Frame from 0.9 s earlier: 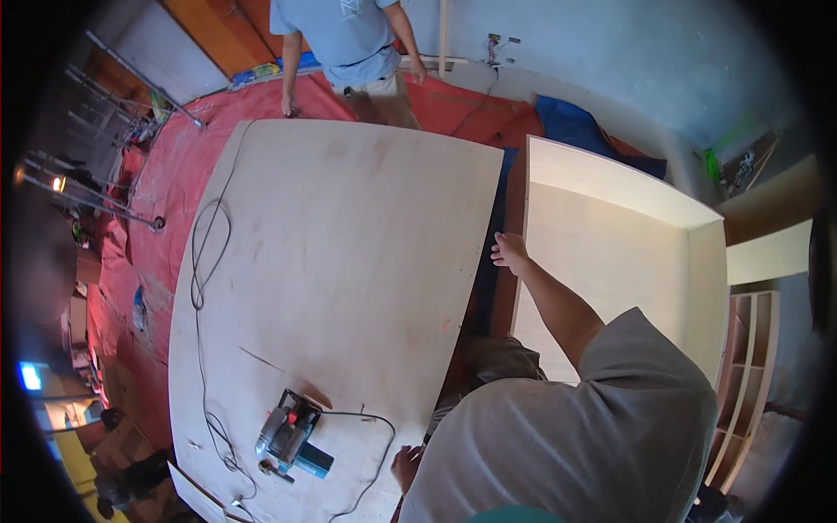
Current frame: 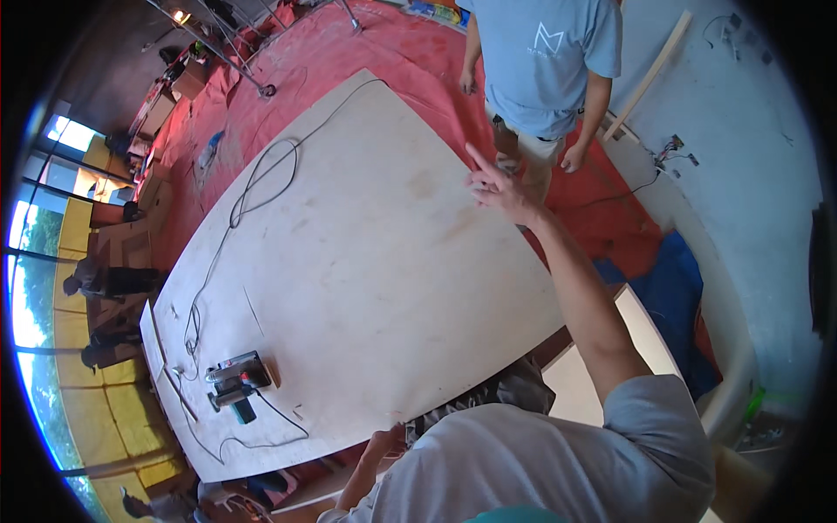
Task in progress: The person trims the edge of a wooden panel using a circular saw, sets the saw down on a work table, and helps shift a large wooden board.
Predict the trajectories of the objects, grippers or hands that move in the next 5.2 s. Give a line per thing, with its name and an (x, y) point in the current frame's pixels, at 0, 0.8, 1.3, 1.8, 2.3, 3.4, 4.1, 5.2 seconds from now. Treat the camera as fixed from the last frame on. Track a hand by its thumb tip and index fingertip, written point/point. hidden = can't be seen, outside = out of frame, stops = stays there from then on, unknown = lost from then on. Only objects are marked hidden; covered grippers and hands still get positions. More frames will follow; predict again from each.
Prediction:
large plywood work table board: (333, 288) (340, 279) (345, 274) (344, 284) (339, 283) (350, 265) (353, 266) (338, 282)
left hand: (403, 424)/(403, 432) (394, 412)/(405, 408) (387, 409)/(399, 409) (377, 412)/(387, 412) (380, 411)/(388, 409) (413, 351)/(423, 345) (401, 354)/(414, 345) (534, 383)/(541, 382)
right hand: (478, 192)/(469, 163) (541, 298)/(558, 300) (542, 298)/(558, 301) (540, 295)/(556, 301) (541, 293)/(558, 296) (529, 197)/(545, 219) (523, 197)/(545, 213) (516, 219)/(514, 222)

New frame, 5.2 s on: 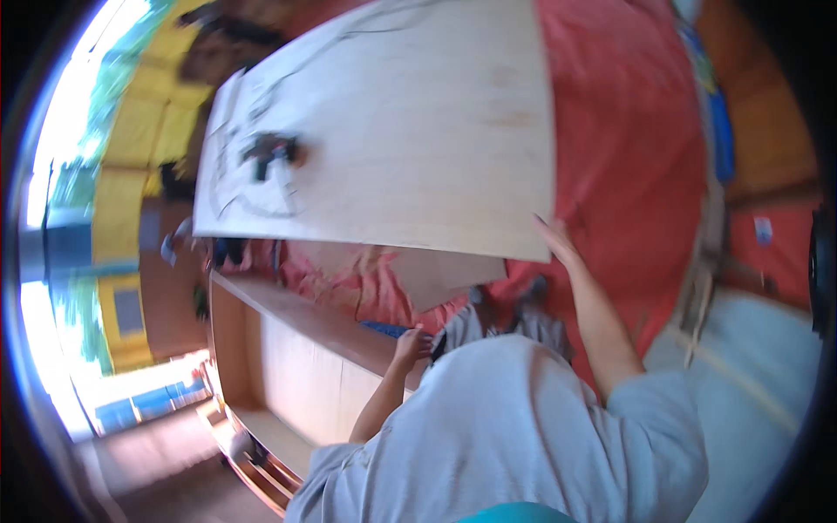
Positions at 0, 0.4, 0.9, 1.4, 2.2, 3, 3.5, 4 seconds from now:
left hand: (419, 324)/(427, 331) (408, 312)/(405, 307) (389, 291)/(392, 293) (476, 320)/(472, 317) (550, 340)/(548, 337) (577, 464)/(568, 446) (561, 403)/(570, 397) (568, 409)/(564, 412)
right hand: (533, 216)/(536, 218) (476, 340)/(473, 335) (392, 320)/(388, 310) (426, 408)/(423, 398) outside (664, 379)/(654, 370) (634, 333)/(633, 335) (646, 334)/(649, 333)

